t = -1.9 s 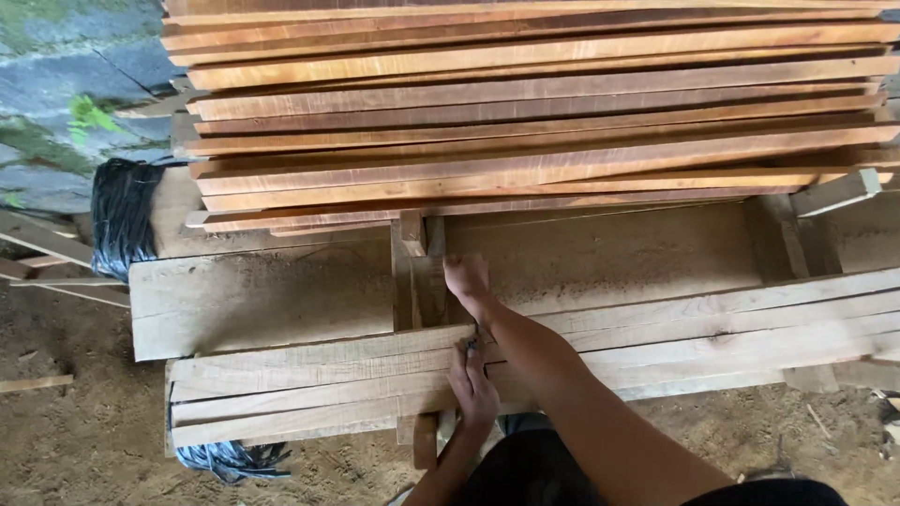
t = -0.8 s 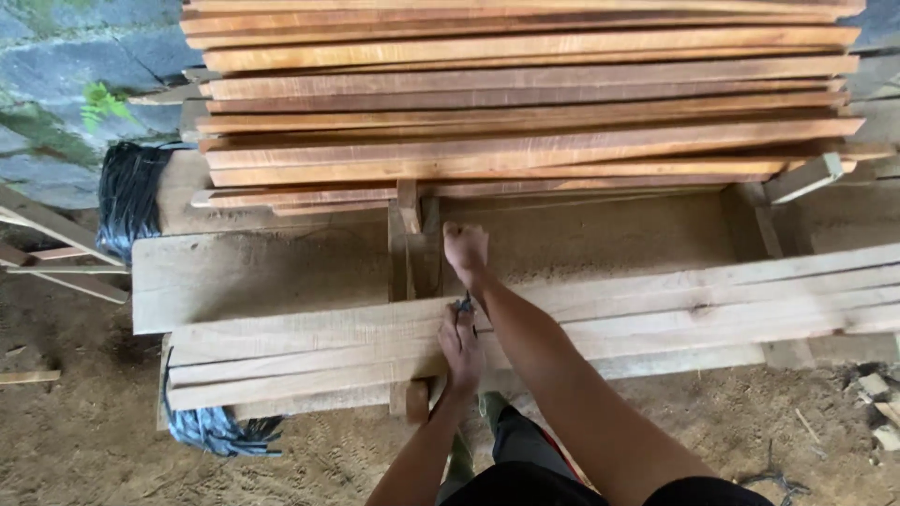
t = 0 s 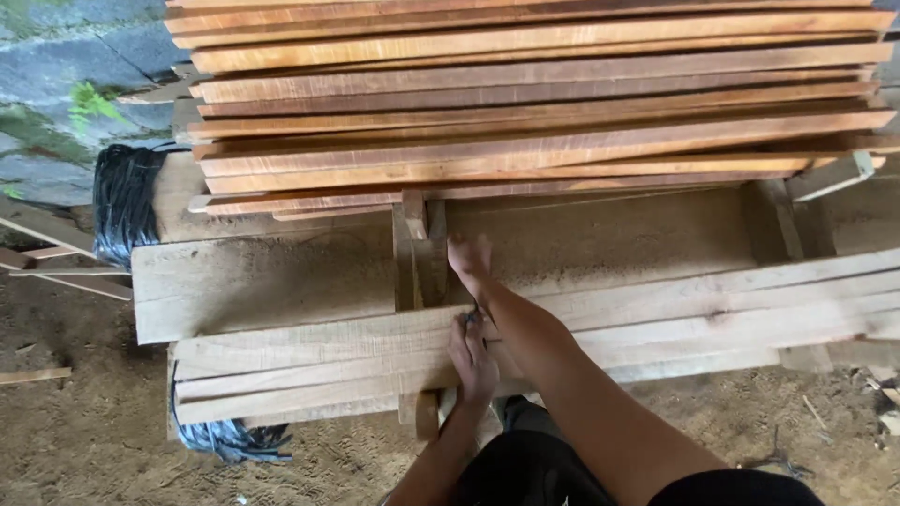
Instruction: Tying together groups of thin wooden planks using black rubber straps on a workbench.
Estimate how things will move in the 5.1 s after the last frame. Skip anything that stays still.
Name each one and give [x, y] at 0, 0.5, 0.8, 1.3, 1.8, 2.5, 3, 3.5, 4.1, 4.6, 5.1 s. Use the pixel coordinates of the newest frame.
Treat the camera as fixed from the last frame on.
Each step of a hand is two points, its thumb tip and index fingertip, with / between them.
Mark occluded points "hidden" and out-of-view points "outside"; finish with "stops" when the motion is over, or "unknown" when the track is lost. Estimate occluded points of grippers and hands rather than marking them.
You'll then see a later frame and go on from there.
bundle of pale wooden planks: [633, 323] [646, 343] [643, 332] [629, 317] [645, 340] [640, 333] [630, 321] [641, 333] stops
black rubber strap: [474, 316] [477, 323] [476, 317] [472, 316] [476, 324] [471, 320] [467, 317] [475, 311] [483, 329] [479, 337] [481, 343]
left hand: [463, 325]/[483, 329] [469, 336]/[485, 347] [467, 328]/[484, 338] [465, 320]/[481, 315] [466, 337]/[485, 343] [467, 330]/[482, 339] [470, 329]/[483, 320] [462, 322]/[472, 311] [448, 278]/[456, 282] [448, 279]/[454, 292] [462, 316]/[462, 312]
right hand: [459, 235]/[458, 254] [466, 236]/[465, 257] [458, 236]/[455, 255] [452, 238]/[450, 257] [461, 235]/[459, 253] [454, 237]/[452, 255] [454, 239]/[454, 257] [483, 232]/[483, 254] [499, 319]/[493, 321] [473, 321]/[491, 341] [481, 327]/[492, 341]

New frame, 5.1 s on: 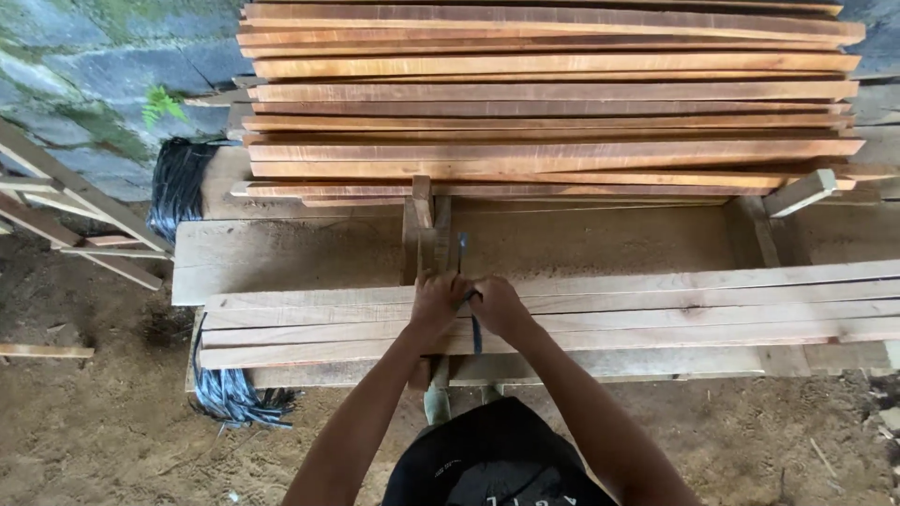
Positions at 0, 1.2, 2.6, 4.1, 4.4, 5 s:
left hand: [459, 291]/[459, 286] [473, 279]/[468, 274] [472, 278]/[462, 279] [470, 286]/[449, 284] stops
right hand: [474, 293]/[483, 306] [471, 242]/[476, 238] [470, 284]/[467, 272] [475, 281]/[469, 273] [475, 279]/[471, 276] [468, 284]/[480, 289]

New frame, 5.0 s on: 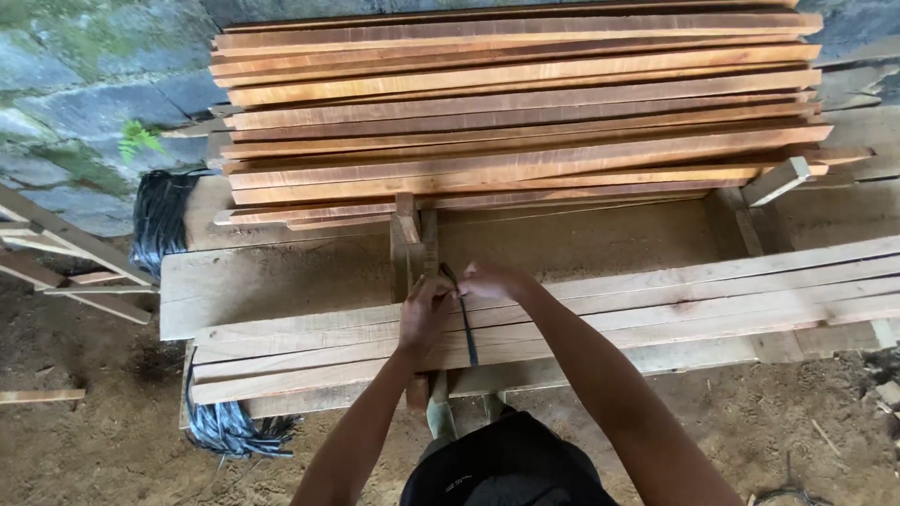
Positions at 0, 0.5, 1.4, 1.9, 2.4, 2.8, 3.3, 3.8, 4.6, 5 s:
bundle of pale wooden planks: [605, 312] [605, 312] [605, 312] [605, 312] [605, 312] [599, 311] [602, 309] [601, 317] [619, 342] [614, 344]
left hand: [454, 296]/[445, 289] [467, 300]/[454, 294] [455, 299]/[451, 298] [453, 304]/[452, 304] [459, 302]/[452, 300] [456, 301]/[451, 305] [454, 305]/[450, 312] [432, 293]/[439, 282] [401, 350]/[386, 311] [408, 376]/[384, 335]
right hand: [458, 295]/[471, 299] [462, 291]/[470, 295] [463, 289]/[469, 289] [466, 281]/[472, 281] [456, 265]/[474, 281] [460, 264]/[463, 264] [441, 262]/[450, 269] [467, 287]/[479, 267] [476, 329]/[490, 297] [479, 347]/[487, 315]

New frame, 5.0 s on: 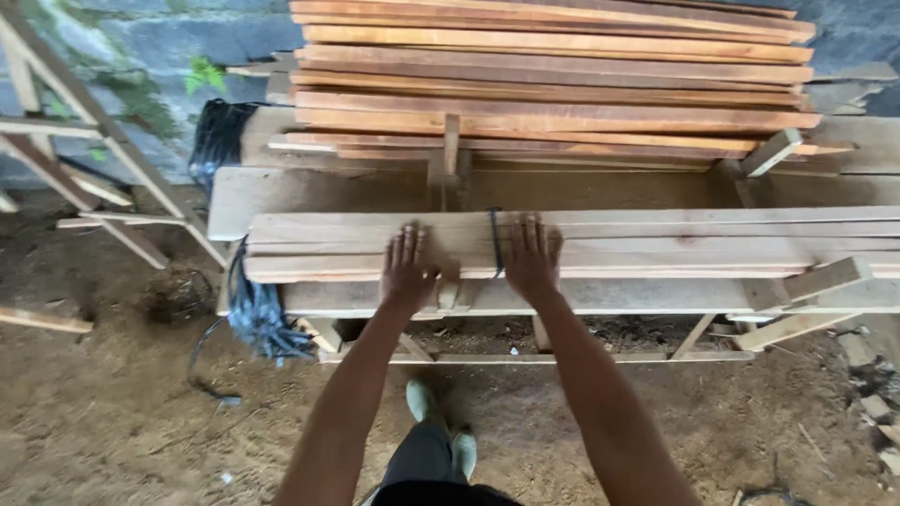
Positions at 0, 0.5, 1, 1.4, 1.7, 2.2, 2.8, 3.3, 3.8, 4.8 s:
black rubber strap: hidden hidden hidden hidden [254, 253] [221, 260] [245, 241] [309, 249] [333, 240] [355, 244]
black rubber strap: hidden hidden hidden hidden hidden hidden [235, 239] [258, 236] [253, 212] [257, 211]
left hand: [438, 272]/[423, 228] [391, 296]/[403, 253] [350, 296]/[353, 251] [234, 252]/[233, 250] [262, 266]/[262, 267] [208, 239]/[217, 240] [248, 247]/[254, 252] [321, 265]/[316, 264] [210, 240]/[199, 220] [238, 238]/[228, 208]
right hand: [505, 248]/[514, 223] [435, 230]/[457, 237] [428, 244]/[439, 241] [421, 250]/[432, 255] [413, 251]/[429, 255] [416, 248]/[429, 249] [404, 266]/[416, 268] [317, 261]/[322, 254] [346, 227]/[353, 228] [357, 237]/[364, 238]

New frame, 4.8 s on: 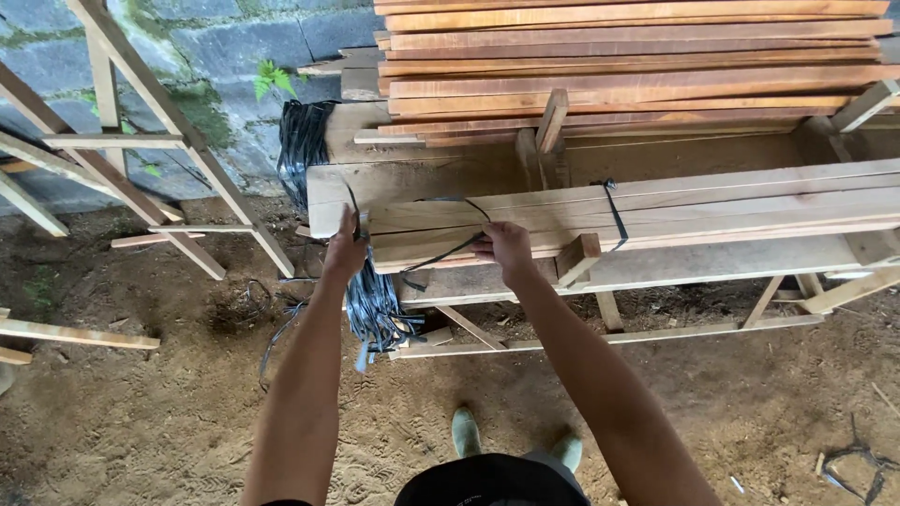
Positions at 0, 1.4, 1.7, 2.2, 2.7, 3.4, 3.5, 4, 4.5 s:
black rubber strap: [481, 232] [526, 228] [615, 242] [719, 233] [745, 197] [800, 114] [813, 111] [864, 110] [860, 126]
black rubber strap: [354, 214] [332, 213] stops
left hand: [367, 236]/[352, 207] [523, 222]/[525, 226] [570, 226]/[572, 228] [662, 224]/[659, 228] [745, 204]/[747, 201] [739, 105]/[737, 105] [734, 102]/[734, 102] [767, 108]/[766, 108] [819, 128]/[817, 126]
right hand: [486, 224]/[487, 226] [535, 236]/[529, 233] [660, 258]/[662, 278] [811, 247]/[804, 226] [784, 211]/[776, 186] [871, 130]/[867, 124] [894, 128]/[890, 120] outside outside

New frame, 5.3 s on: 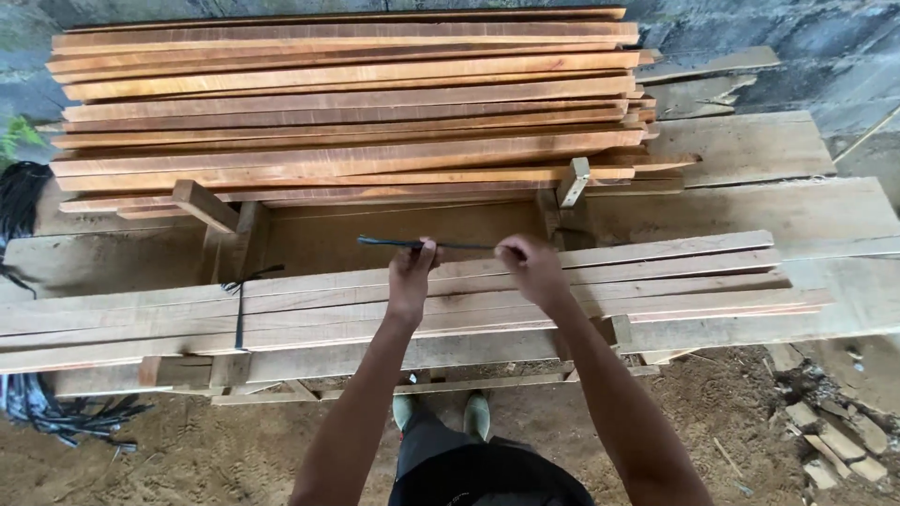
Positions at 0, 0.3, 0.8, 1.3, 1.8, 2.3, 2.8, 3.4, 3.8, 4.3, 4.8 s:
black rubber strap: [475, 247] [532, 223] [531, 251] [530, 248] [524, 245] [518, 250] [545, 247] [517, 268] [518, 292] [522, 319] [523, 326]
left hand: [428, 240]/[433, 243] [475, 287]/[451, 260] [471, 336]/[468, 266] [475, 338]/[477, 284] [493, 362]/[497, 348] [506, 331]/[498, 324] [500, 332]/[490, 336] [491, 357]/[493, 345] [488, 363]/[494, 355] [518, 425]/[522, 411] [512, 427]/[520, 416]
right hand: [499, 252]/[496, 250] [527, 226]/[526, 229] [508, 240]/[513, 241] [508, 243]/[508, 243] [506, 246]/[503, 248] [503, 252]/[506, 259] [494, 232]/[512, 245] [518, 266]/[521, 256] [530, 346]/[526, 316] [535, 356]/[533, 339] [535, 364]/[534, 356]

